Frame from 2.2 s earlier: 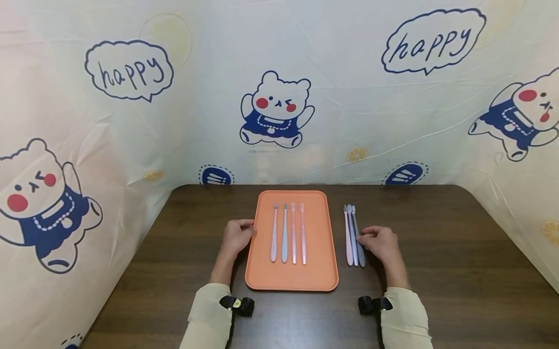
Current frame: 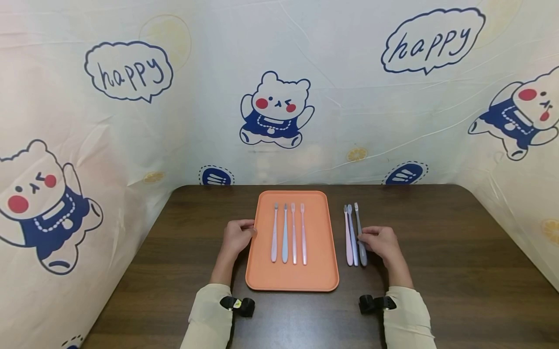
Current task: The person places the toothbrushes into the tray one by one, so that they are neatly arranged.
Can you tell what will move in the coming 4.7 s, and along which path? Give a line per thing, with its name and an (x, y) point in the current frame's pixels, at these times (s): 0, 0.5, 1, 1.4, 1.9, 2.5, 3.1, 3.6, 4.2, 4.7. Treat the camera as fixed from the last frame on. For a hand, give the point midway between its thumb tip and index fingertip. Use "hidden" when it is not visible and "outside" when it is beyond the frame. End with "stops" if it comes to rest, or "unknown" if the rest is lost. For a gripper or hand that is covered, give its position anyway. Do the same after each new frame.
gray toothbrush: (360, 236) (360, 233) (358, 233) (354, 232) (349, 232) (342, 232) (337, 232) (334, 233) (332, 232) (329, 233)
right hand: (352, 235) (352, 233) (349, 232) (345, 231) (341, 231) (335, 232) (330, 232) (326, 233) (324, 232) (320, 232)

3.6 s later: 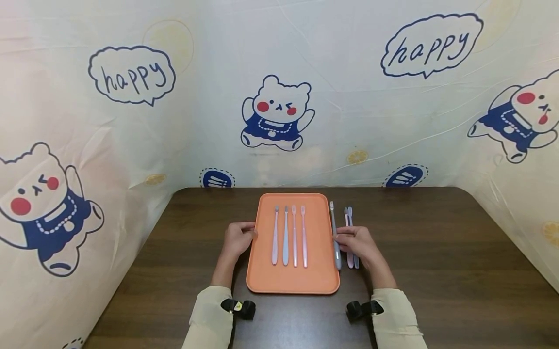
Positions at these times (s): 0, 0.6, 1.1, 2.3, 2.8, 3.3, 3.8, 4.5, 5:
gray toothbrush: (335, 236) (333, 234) (329, 235) (322, 236) (320, 236) (320, 235) (318, 235) stops
right hand: (327, 235) (324, 235) (321, 234) (315, 233) (313, 233) (312, 233) (310, 234) stops

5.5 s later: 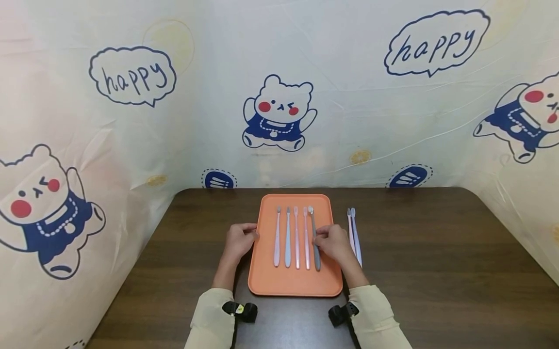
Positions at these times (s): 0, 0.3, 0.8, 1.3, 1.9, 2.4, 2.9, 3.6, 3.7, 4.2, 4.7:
right hand: (307, 237) (306, 237) (307, 236) (307, 236) (313, 233) (320, 234) (327, 233) (338, 233) (339, 233) (347, 233) (351, 235)

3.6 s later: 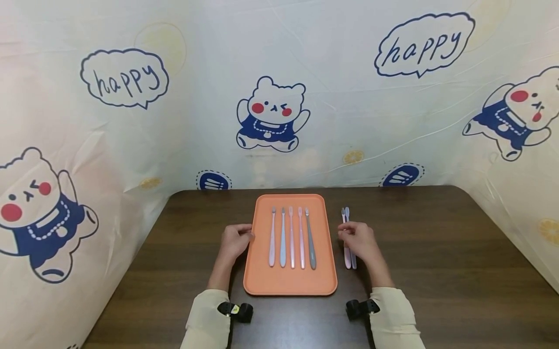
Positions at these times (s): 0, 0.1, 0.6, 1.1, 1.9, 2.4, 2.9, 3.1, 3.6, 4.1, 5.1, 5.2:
right hand: (332, 232) (333, 232) (341, 232) (345, 234) (344, 238) stops

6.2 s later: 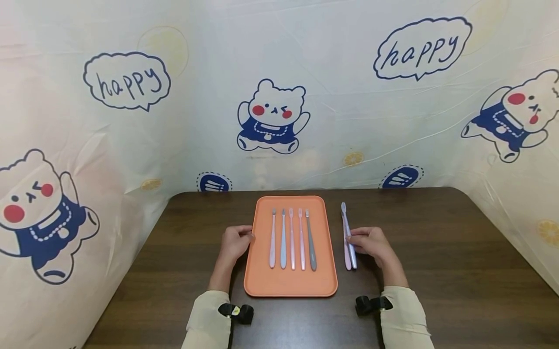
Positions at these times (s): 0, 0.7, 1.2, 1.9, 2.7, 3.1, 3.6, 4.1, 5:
lavender-blue toothbrush: (349, 236) (346, 236) (341, 235) (335, 235) (331, 234) (329, 234) (328, 235) (327, 236) (320, 239)
right hand: (340, 238) (336, 237) (331, 238) (326, 237) (323, 237) (321, 238) (319, 238) (319, 238) (311, 238)

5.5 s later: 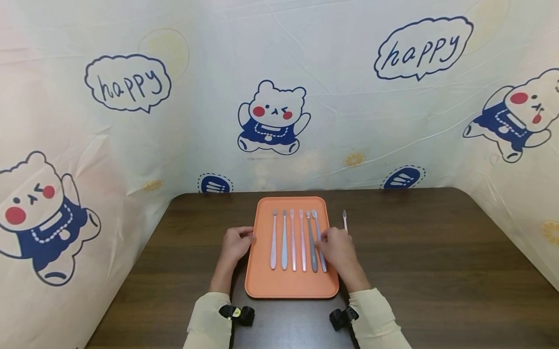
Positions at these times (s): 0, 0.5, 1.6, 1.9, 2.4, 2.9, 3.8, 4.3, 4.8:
pink toothbrush: (346, 225) (346, 225) (346, 225) (346, 225) (346, 225) (346, 225) (346, 225) (347, 244) (347, 244)
right hand: (310, 243) (312, 243) (315, 239) (317, 235) (328, 232) (337, 232) (343, 238) (341, 240) (341, 243)

